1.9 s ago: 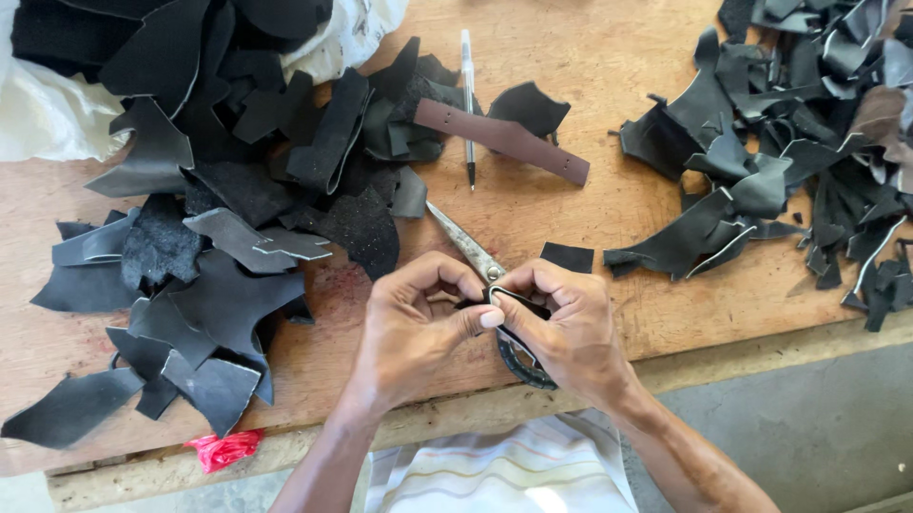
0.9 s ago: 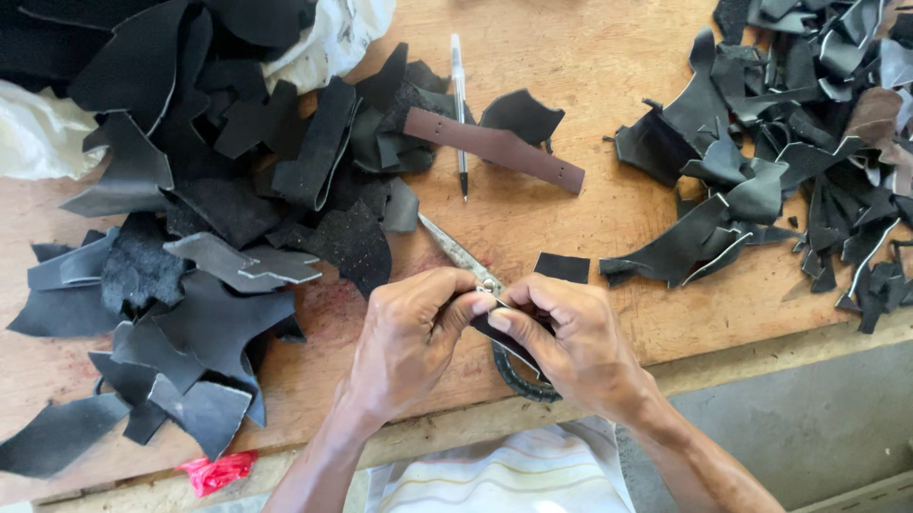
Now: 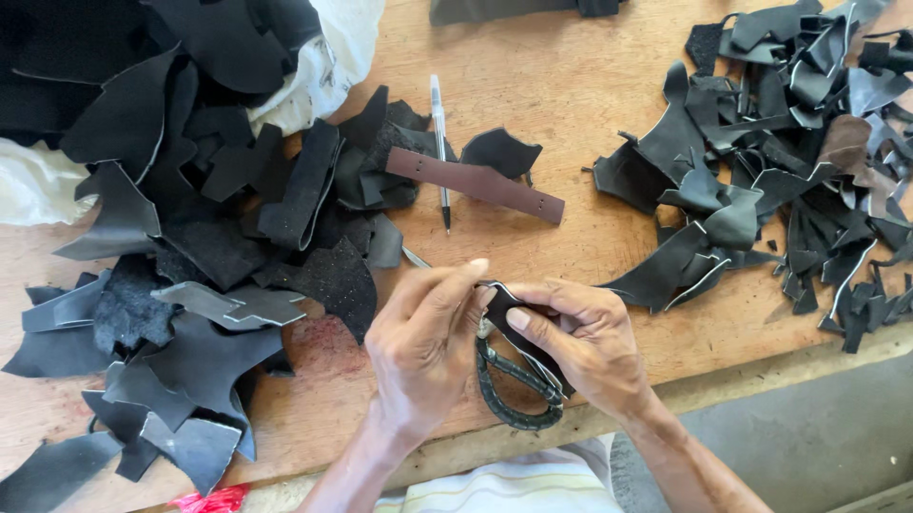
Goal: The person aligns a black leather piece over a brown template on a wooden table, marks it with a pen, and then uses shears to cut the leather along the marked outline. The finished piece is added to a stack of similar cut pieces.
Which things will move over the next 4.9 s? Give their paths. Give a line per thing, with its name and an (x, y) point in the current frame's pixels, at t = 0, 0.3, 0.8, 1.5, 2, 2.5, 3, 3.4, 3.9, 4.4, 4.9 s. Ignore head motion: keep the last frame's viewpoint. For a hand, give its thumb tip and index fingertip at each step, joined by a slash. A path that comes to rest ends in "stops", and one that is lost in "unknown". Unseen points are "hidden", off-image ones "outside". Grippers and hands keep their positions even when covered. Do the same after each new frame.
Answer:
cut black leather strip: (519, 325) (527, 333) (521, 333) (529, 368) (537, 366) (570, 346) (508, 4) outside outside outside outside
small black leather rectangle: (544, 296) (544, 296) (544, 296) (544, 296) (544, 296) (544, 296) (544, 296) (544, 296) (537, 302) (547, 294) (534, 312)
left hand: (483, 297)/(480, 270) (502, 319)/(506, 289) (494, 318)/(497, 299) (505, 358)/(510, 342) (508, 359)/(501, 355) (515, 329)/(527, 324) (449, 13)/outside (448, 20)/outside (502, 29)/(526, 3) (492, 37)/(516, 1) (509, 36)/(529, 8)
right hand: (514, 321)/(504, 295) (507, 331)/(505, 319) (510, 338)/(519, 322) (525, 369)/(525, 350) (539, 367)/(536, 354) (623, 316)/(611, 296) (554, 2)/outside (606, 83)/(630, 44) (560, 318)/(550, 294) (621, 206)/(620, 199) (542, 322)/(545, 301)

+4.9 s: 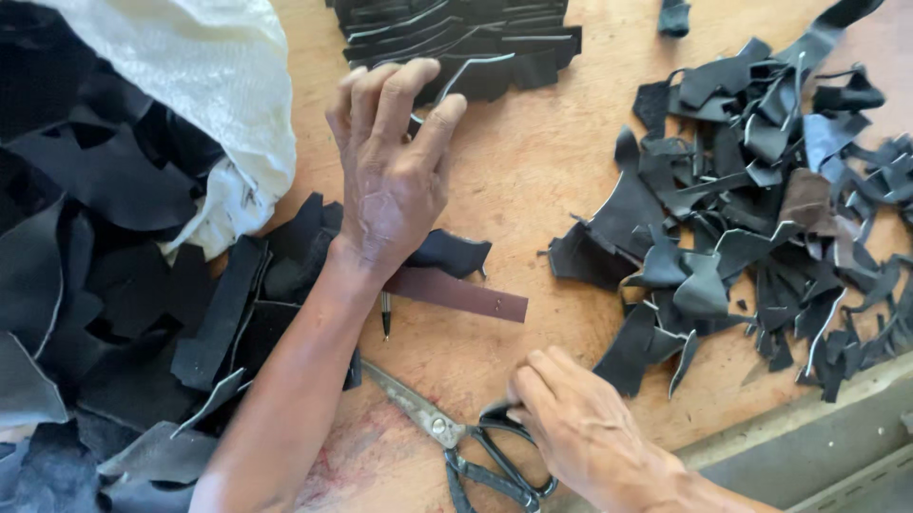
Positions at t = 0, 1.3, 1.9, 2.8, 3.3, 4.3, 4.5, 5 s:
cut black leather strip: (465, 81) (458, 83) (486, 158) (435, 86) (434, 86) (430, 72) stops
small black leather rectangle: (502, 415) (537, 38) (539, 63) stops
brown template strip: (445, 291) (445, 291) (445, 291) (445, 291) (452, 306) (446, 319) (449, 330) (441, 324)
small rounded black leather scrap: (452, 254) (452, 254) (452, 254) (452, 254) (476, 279) (472, 292) (472, 292) (456, 286)
left hand: (440, 130)/(455, 105) (421, 139)/(422, 99) (455, 134)/(465, 118) (371, 109)/(348, 73) (499, 181)/(477, 109) (496, 134)/(483, 76) (523, 112)/(513, 53) (399, 307)/(438, 260)
right hand: (512, 419)/(513, 399) (487, 102)/(467, 48) (511, 172)/(511, 154) (458, 73)/(477, 34) (516, 156)/(512, 104) (512, 159)/(508, 94) (518, 263)/(515, 193) (473, 318)/(491, 250)

